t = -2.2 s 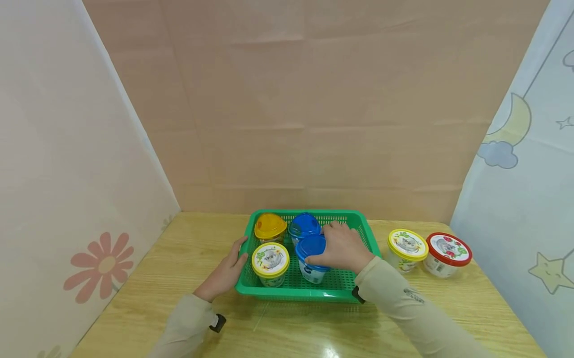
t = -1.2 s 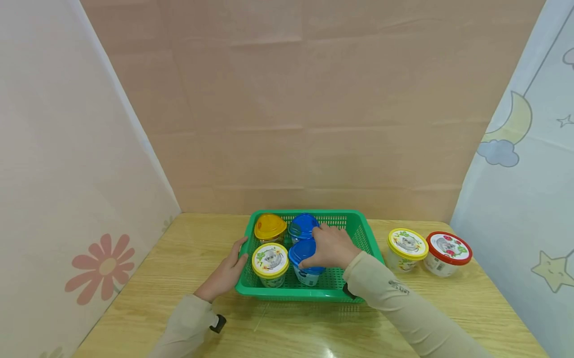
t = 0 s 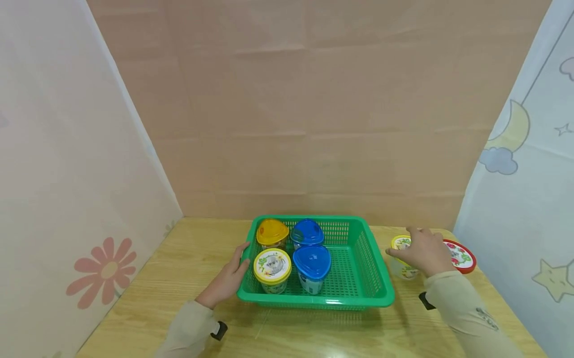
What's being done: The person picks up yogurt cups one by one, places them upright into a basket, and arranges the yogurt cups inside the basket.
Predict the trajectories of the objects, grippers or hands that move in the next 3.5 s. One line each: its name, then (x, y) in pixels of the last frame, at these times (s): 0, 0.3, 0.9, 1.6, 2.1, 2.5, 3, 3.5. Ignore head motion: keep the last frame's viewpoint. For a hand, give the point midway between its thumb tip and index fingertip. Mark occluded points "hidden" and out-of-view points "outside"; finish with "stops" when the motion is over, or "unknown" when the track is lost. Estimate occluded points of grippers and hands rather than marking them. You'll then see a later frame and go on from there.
yogurt cup with yellow-rimmed koala lid: (405, 257) (406, 256) (407, 256) (404, 257) (402, 253) (400, 247) (398, 238) (393, 220)
right hand: (405, 244) (412, 250) (416, 257) (413, 259) (412, 256) (410, 250) (409, 242) (405, 221)

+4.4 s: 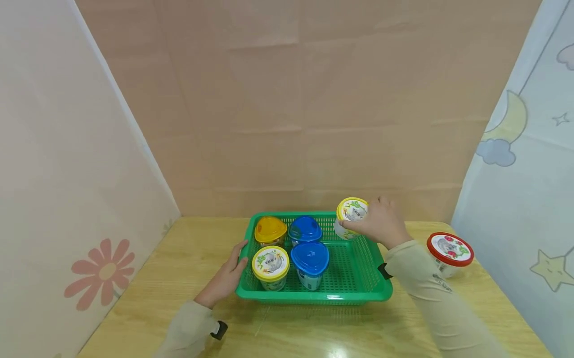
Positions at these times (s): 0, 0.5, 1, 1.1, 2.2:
yogurt cup with yellow-rimmed koala lid: (352, 217) (344, 223) (343, 231) (343, 232) (340, 239)
right hand: (360, 218) (352, 226) (350, 232) (350, 233) (345, 241)

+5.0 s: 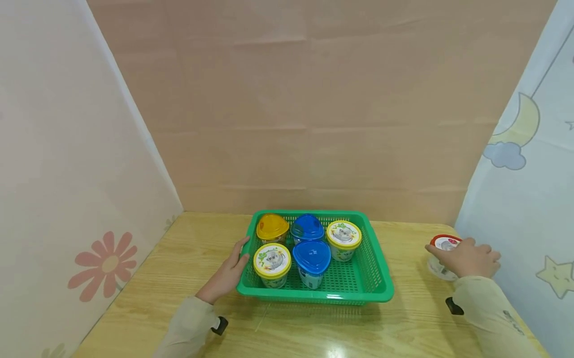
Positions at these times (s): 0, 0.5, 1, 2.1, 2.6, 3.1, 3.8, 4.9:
yogurt cup with red-rimmed koala lid: (448, 257) (449, 257) (443, 255) (410, 236) (386, 236) (363, 248) (353, 265) (354, 272)
right hand: (457, 252) (459, 252) (454, 252) (420, 234) (394, 231) (366, 244) (353, 265) (351, 273)

